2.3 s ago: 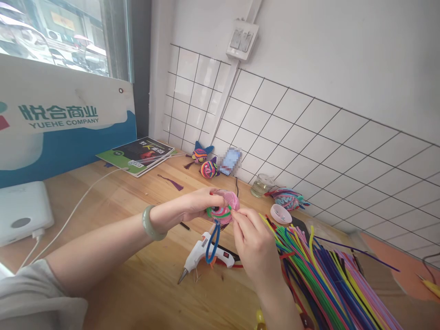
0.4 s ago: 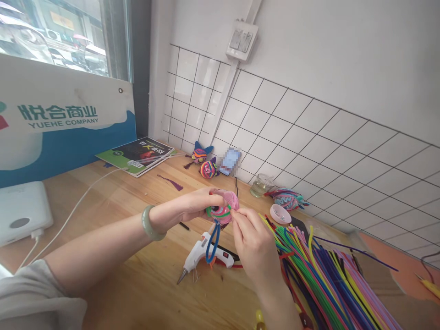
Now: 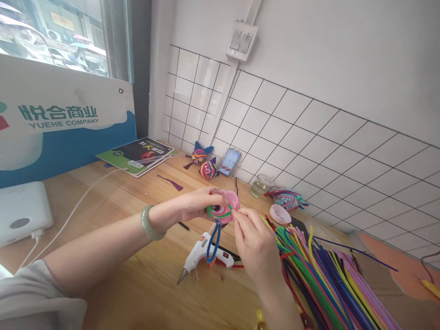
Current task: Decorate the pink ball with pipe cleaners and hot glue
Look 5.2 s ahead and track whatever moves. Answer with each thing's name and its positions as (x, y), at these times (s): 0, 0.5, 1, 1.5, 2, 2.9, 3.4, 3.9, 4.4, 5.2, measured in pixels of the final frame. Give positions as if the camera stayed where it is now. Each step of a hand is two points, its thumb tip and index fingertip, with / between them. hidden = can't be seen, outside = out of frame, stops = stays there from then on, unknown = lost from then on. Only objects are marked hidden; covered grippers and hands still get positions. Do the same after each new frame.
pink ball decorated with pipe cleaners: (223, 207) (228, 206) (234, 206) (227, 211) (228, 214) (227, 217) (228, 218) (228, 221) (228, 223) (219, 192)
left hand: (231, 205)/(239, 203) (228, 182)/(240, 204) (228, 181)/(239, 208) (235, 190)/(244, 207) (239, 200)/(247, 207) (232, 209)/(242, 212) (233, 210)/(242, 210) (235, 219)/(245, 212) (236, 218)/(243, 211) (223, 184)/(229, 186)
right hand: (238, 219)/(229, 213) (246, 216)/(237, 211) (255, 213)/(248, 207) (240, 224)/(237, 209) (238, 229)/(235, 205) (235, 231)/(231, 206) (245, 222)/(241, 203) (241, 216)/(241, 216) (242, 214)/(240, 214) (235, 239)/(234, 243)

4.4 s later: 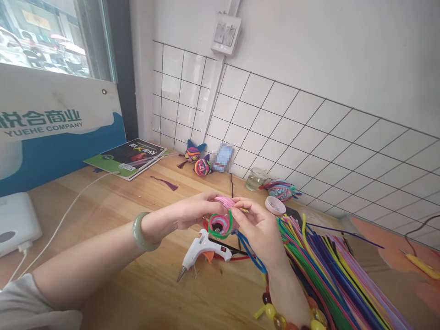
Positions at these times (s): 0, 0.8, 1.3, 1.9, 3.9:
pink ball decorated with pipe cleaners: (221, 218) (211, 189) (211, 187) (212, 188) (214, 191)
left hand: (229, 212)/(236, 206) (214, 180)/(221, 181) (213, 179)/(219, 179) (214, 180)/(219, 179) (219, 185)/(224, 184)
right hand: (235, 208)/(233, 209) (232, 233)/(231, 237) (212, 251)/(213, 249) (220, 245)/(219, 247) (304, 299)/(302, 272)

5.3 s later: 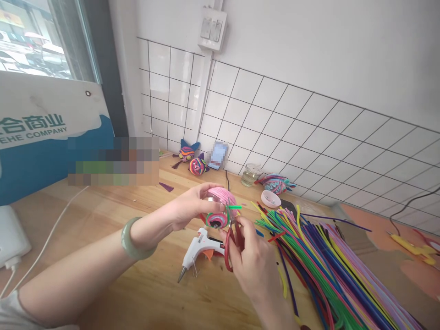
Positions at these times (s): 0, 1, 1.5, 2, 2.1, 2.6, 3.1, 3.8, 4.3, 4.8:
pink ball decorated with pipe cleaners: (219, 207) (219, 208) (220, 209) (219, 208) (217, 207) (216, 203) (218, 200) (206, 189) (215, 237) (214, 244)
white hot glue gun: (201, 244) (201, 244) (201, 244) (201, 244) (201, 244) (201, 244) (201, 245) (216, 242) (208, 260) (208, 260)
red-handled scissors: (231, 234) (233, 236) (232, 237) (231, 233) (233, 230) (268, 247) (264, 250) stops
left hand: (228, 208)/(229, 194) (226, 210)/(229, 196) (227, 211)/(229, 197) (226, 210)/(228, 197) (225, 208)/(227, 199) (221, 198)/(225, 196) (218, 189)/(225, 189) (206, 173)/(214, 183) (228, 221)/(227, 227) (228, 230)/(226, 234)
right hand: (227, 231)/(232, 221) (226, 233)/(230, 223) (228, 231)/(230, 224) (227, 228)/(228, 225) (230, 228)/(229, 227) (271, 250)/(269, 244) (210, 252)/(213, 250) (224, 245)/(221, 246) (238, 236)/(231, 232) (233, 239)/(226, 239)

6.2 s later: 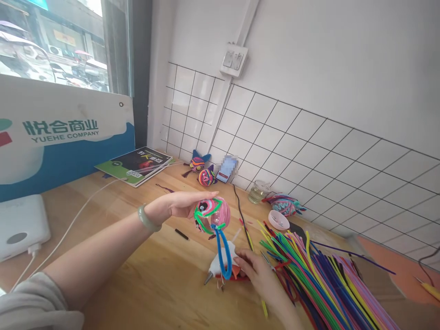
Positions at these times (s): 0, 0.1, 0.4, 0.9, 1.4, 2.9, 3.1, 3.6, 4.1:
pink ball decorated with pipe cleaners: (212, 214) (212, 214) (213, 215) (211, 233) (211, 229) (214, 232) stops
white hot glue gun: (223, 261) (239, 248) (287, 241) (267, 238) (257, 241) (246, 241) stops
left hand: (218, 193)/(220, 212) (217, 192)/(221, 210) (218, 199)/(224, 208) (215, 232)/(220, 217) (219, 225)/(221, 225) (223, 224)/(227, 228) (222, 224)/(228, 228) (220, 225)/(229, 218) (220, 226)/(230, 218)
right hand: (235, 255)/(231, 262) (244, 251)/(239, 250) (282, 247)/(278, 252) (258, 244)/(253, 246) (251, 247)/(254, 246) (243, 245)/(245, 242) (244, 245)/(245, 244) (242, 244)/(244, 241) (242, 244)/(244, 240)

